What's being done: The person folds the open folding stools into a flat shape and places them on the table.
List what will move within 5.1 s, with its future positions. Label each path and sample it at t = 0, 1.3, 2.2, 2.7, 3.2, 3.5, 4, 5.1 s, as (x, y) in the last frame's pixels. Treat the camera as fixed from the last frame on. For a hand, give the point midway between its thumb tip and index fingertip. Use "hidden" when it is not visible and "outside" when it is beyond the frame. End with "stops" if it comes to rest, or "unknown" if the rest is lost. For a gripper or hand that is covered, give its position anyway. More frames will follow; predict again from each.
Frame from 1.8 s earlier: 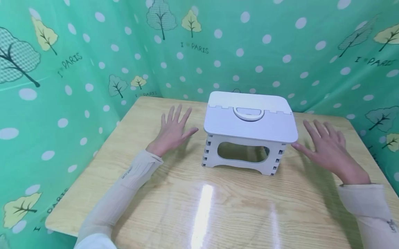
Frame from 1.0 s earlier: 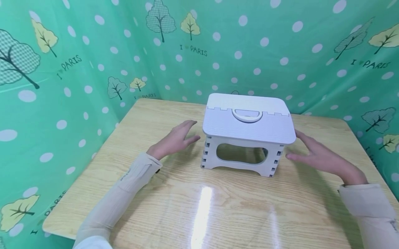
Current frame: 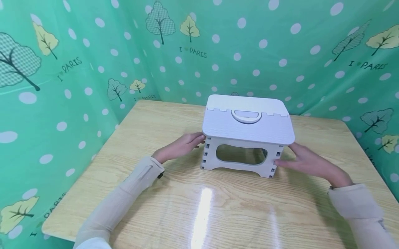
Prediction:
left hand: (204, 138) (206, 145) (214, 151) (214, 153) stops
right hand: (273, 149) (266, 155) stops

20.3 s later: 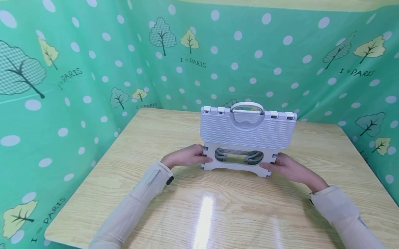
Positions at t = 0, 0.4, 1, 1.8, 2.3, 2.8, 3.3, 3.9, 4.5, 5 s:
left hand: (212, 159) (212, 159) (212, 159) (212, 158) (212, 158) (211, 160) (208, 154) (212, 146) stops
right hand: (259, 162) (259, 162) (259, 161) (259, 159) (259, 159) (259, 162) (269, 161) (267, 151) stops

